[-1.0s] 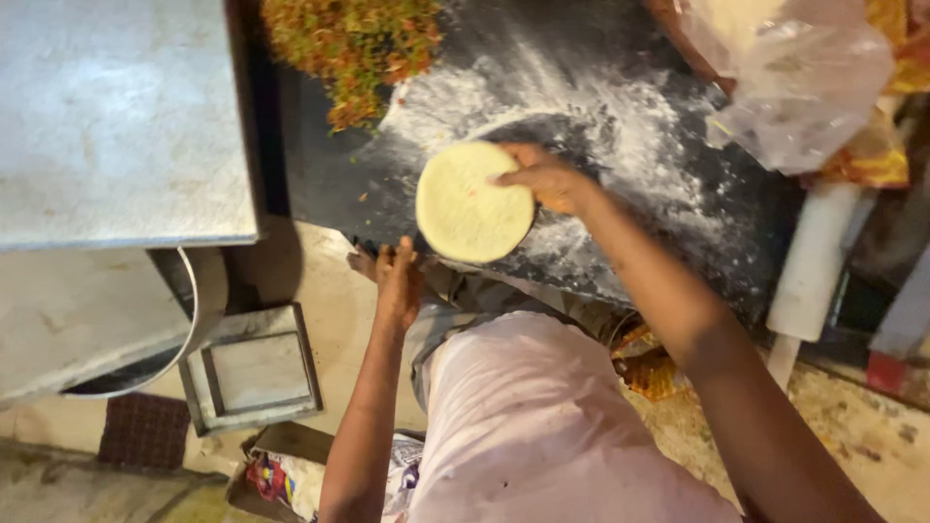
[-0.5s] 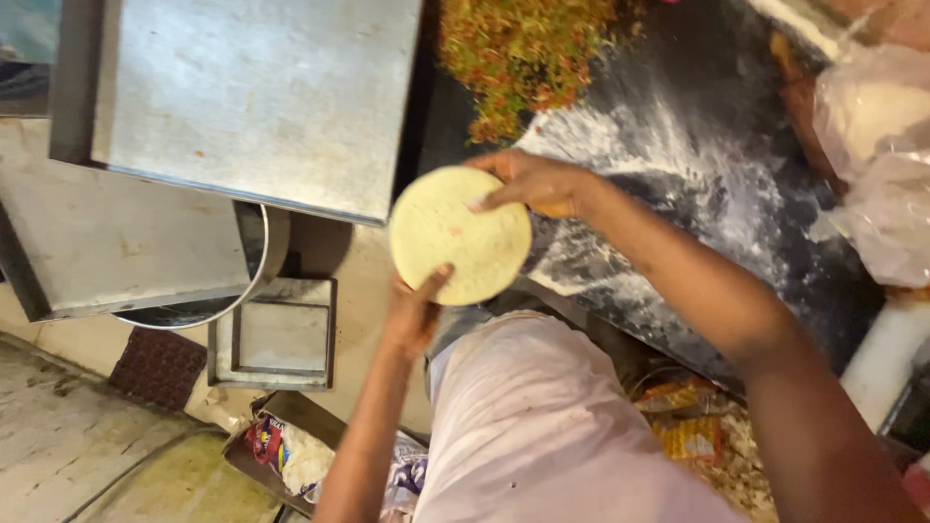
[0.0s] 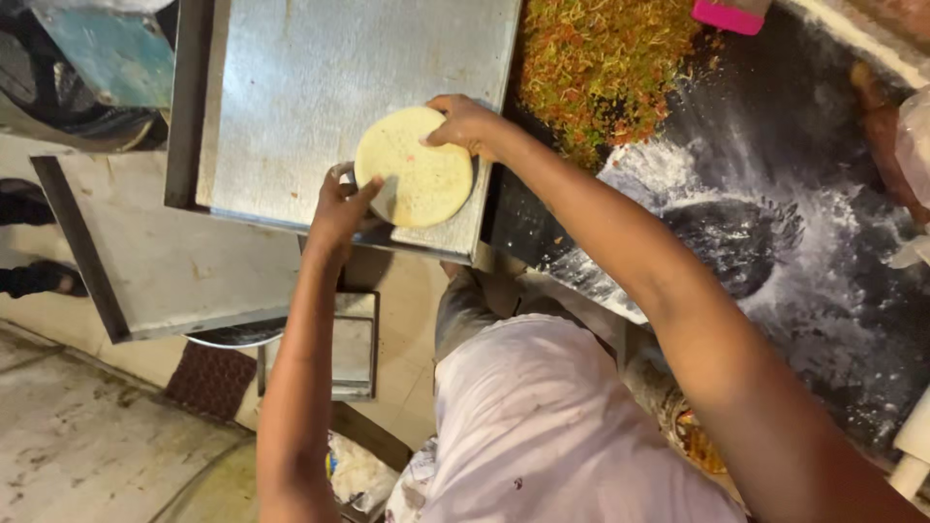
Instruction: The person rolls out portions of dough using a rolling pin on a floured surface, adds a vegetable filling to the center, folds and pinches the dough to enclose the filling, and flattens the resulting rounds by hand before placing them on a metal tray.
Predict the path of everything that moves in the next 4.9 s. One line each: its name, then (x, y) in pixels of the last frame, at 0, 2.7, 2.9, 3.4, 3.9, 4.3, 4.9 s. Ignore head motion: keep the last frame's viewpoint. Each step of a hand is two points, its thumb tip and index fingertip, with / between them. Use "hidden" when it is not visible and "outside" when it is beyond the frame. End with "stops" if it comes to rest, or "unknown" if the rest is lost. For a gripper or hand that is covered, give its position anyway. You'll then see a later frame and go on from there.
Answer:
speckled stuffed dough round: (414, 167) (462, 182) stops
plain pale yellow dough portion: hidden (929, 383) (897, 351) (862, 315) (867, 334) stops
brown wooden rolling pin: (888, 145) (896, 215) (868, 234) (737, 260) (744, 252) (837, 286) (800, 325)
left hand: (377, 182)/(360, 167) (848, 179)/(895, 158) (808, 198)/(819, 184) (683, 281)/(684, 249) (693, 278)/(687, 246) (753, 287)/(768, 251) (762, 328)/(750, 273)
right hand: (421, 143)/(422, 118) (875, 385)/(922, 379) (859, 372)/(888, 341) (829, 327)/(847, 301) (907, 273)/outside (914, 306)/outside (853, 341)/(894, 325)

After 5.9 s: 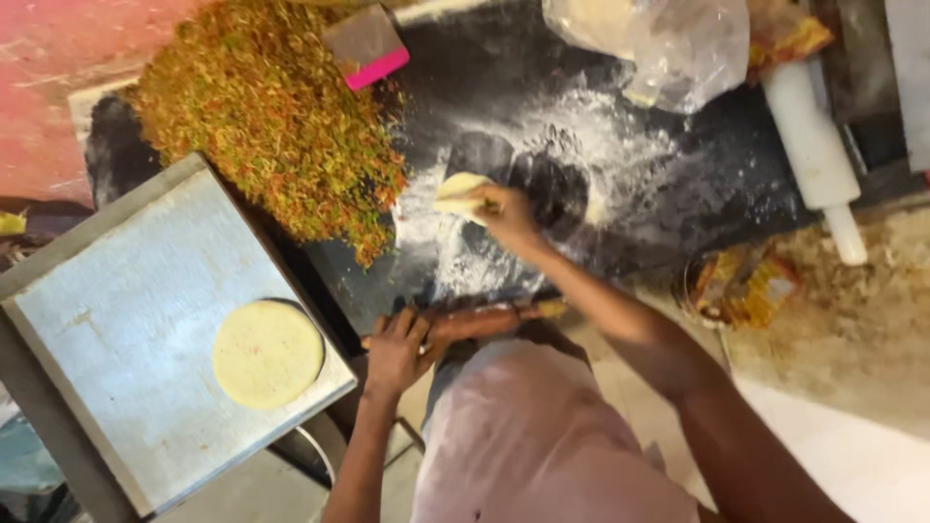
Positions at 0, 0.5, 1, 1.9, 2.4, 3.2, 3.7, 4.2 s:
plain pale yellow dough portion: (465, 196) (498, 179) (498, 179) (491, 201) (498, 189) (488, 198) (501, 156) (501, 156)
brown wooden rolling pin: (469, 323) (504, 227) (507, 159) (510, 280) (495, 160) (502, 290) (504, 169) (503, 180)
left hand: (435, 340)/(428, 312) (482, 246)/(467, 218) (494, 148)/(448, 119) (490, 312)/(469, 281) (462, 128)/(430, 112) (477, 315)/(457, 287) (476, 176)/(446, 163) (485, 196)/(442, 151)
right hand: (473, 209)/(465, 196) (556, 173)/(555, 164) (563, 103)/(563, 102) (534, 180)/(542, 162) (528, 95)/(534, 98) (503, 183)/(507, 166) (544, 132)/(545, 133) (559, 146)/(558, 142)

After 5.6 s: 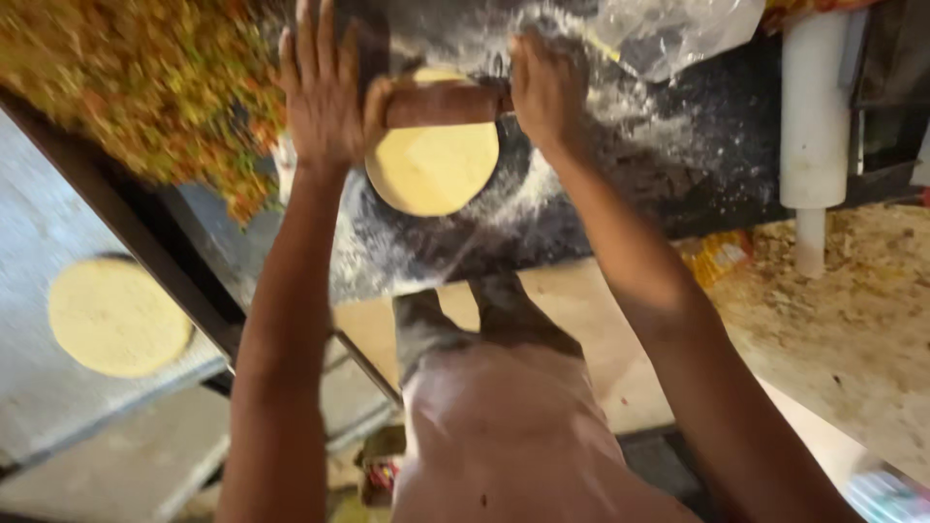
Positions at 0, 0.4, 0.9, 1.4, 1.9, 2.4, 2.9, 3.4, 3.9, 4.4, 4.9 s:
plain pale yellow dough portion: (432, 145) (432, 145) (432, 145) (432, 145) (456, 126) (458, 153) (214, 148) (396, 134) (407, 158) stops
brown wooden rolling pin: (440, 105) (439, 128) (445, 219) outside outside stops
clear plastic flour bag: (671, 32) (671, 32) (671, 32) (671, 32) outside outside outside stops
left hand: (384, 79)/(343, 22) (392, 122)/(356, 68) (408, 240)/(378, 199) outside (438, 84)/(408, 44) (438, 139)/(427, 115) (209, 131)/(198, 88) (358, 184)/(364, 139) (323, 245)/(352, 220) (280, 220)/(258, 176) (38, 168)/outside
right hand: (517, 44)/(521, 41) (515, 101)/(522, 94) (522, 214)/(522, 201) outside outside outside (673, 117)/(680, 101) (419, 161)/(437, 71) (471, 218)/(437, 201) (329, 227)/(305, 168) (81, 86)/outside

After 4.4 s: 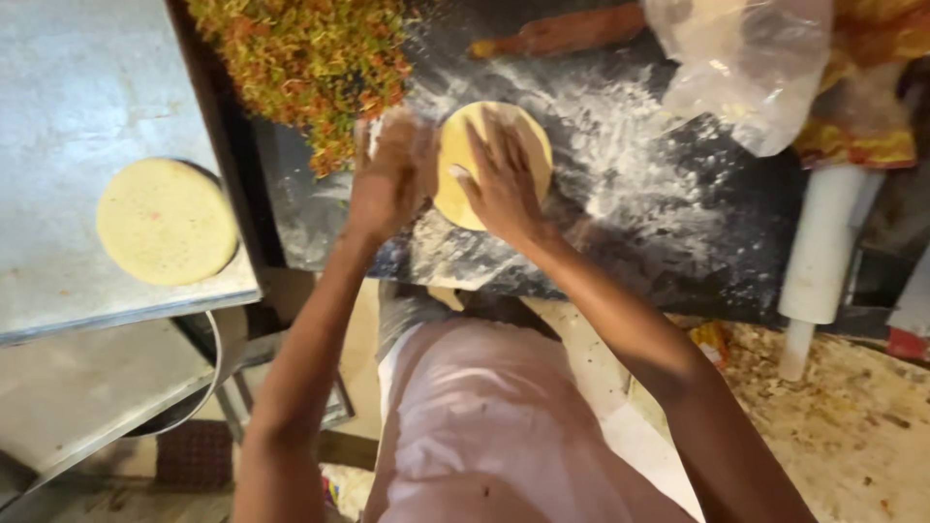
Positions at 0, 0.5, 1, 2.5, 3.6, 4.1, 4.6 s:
handful of shredded vegetable filling: hidden hidden hidden (541, 134) (505, 156) (517, 155) (542, 163)
left hand: (419, 169)/(421, 126) (233, 52)/(191, 39) (198, 36)/(226, 14) (403, 129)/(430, 91) (460, 116)/(491, 97) (235, 113)/(286, 87) (507, 126)/(523, 112)
right hand: (446, 194)/(455, 137) (289, 6)/outside (276, 93)/outside (529, 130)/(558, 113) (536, 108)/(534, 94) (391, 106)/(373, 70) (563, 184)/(576, 160)

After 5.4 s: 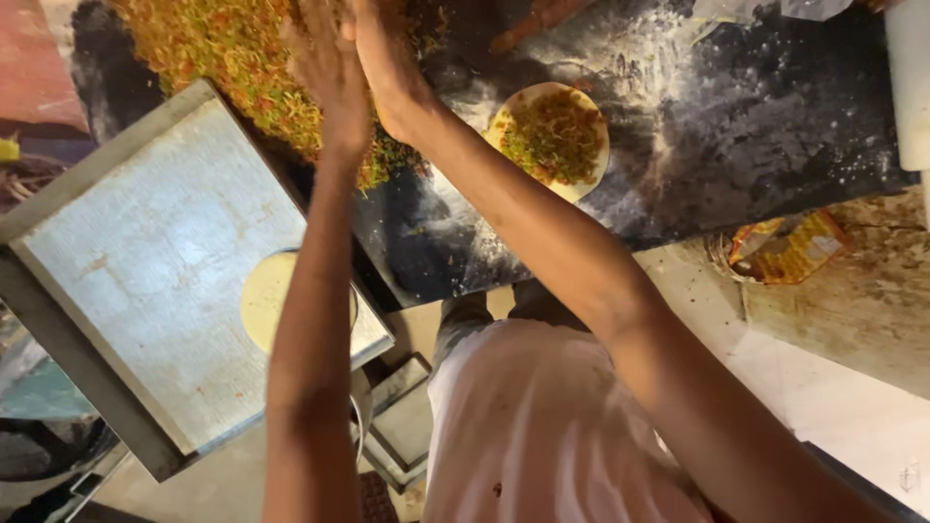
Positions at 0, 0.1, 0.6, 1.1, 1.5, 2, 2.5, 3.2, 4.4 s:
plain pale yellow dough portion: (549, 142) (549, 142) (534, 158) (530, 159) (549, 160) (564, 158) (566, 144) (559, 158) (539, 163)
handful of shredded vegetable filling: (552, 138) (552, 138) (552, 138) (560, 159) (606, 167) (637, 151) (624, 129) (612, 154) (560, 175)
left hand: (316, 7)/outside outside (484, 134)/(483, 126) (493, 130)/(489, 125) (506, 136)/(504, 132) (553, 152)/(541, 139) (538, 142)/(530, 136) (522, 147)/(521, 127) (526, 135)/(524, 119)
right hand: outside (334, 18)/outside (586, 176)/(595, 176) (573, 174)/(575, 162) (579, 159)/(577, 143) (563, 157)/(541, 133) (552, 111)/(512, 108) (549, 97)/(526, 110) (575, 117)/(553, 91)

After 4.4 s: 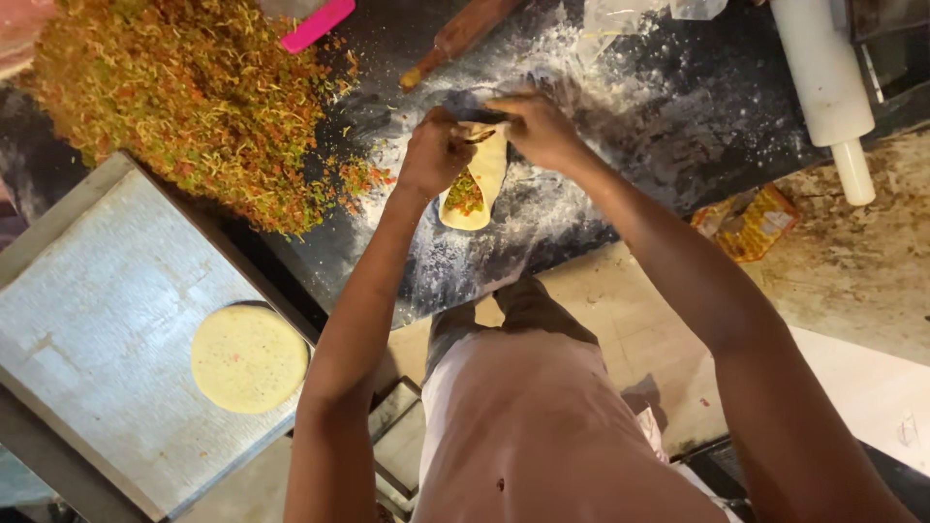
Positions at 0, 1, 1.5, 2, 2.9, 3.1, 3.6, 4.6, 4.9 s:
plain pale yellow dough portion: (474, 176) (478, 179) (483, 174) (519, 215) (543, 186) (539, 191) (542, 188) (533, 183) (532, 186)
handful of shredded vegetable filling: (464, 193) (475, 186) (481, 188) (505, 186) (548, 183) (544, 185) (546, 188) hidden hidden
left hand: (466, 148)/(462, 134) (472, 139)/(475, 132) (461, 145)/(473, 119) (512, 228)/(472, 204) (523, 191)/(531, 154) (525, 188)/(531, 152) (526, 185)/(536, 163) (527, 183)/(538, 165) (529, 181)/(536, 148)
right hand: (511, 127)/(484, 105) (486, 141)/(473, 134) (488, 139)/(482, 135) (503, 210)/(492, 213) (560, 177)/(547, 157) (551, 173)/(539, 163) (570, 186)/(556, 166) (535, 193)/(540, 172) (537, 189)/(533, 173)

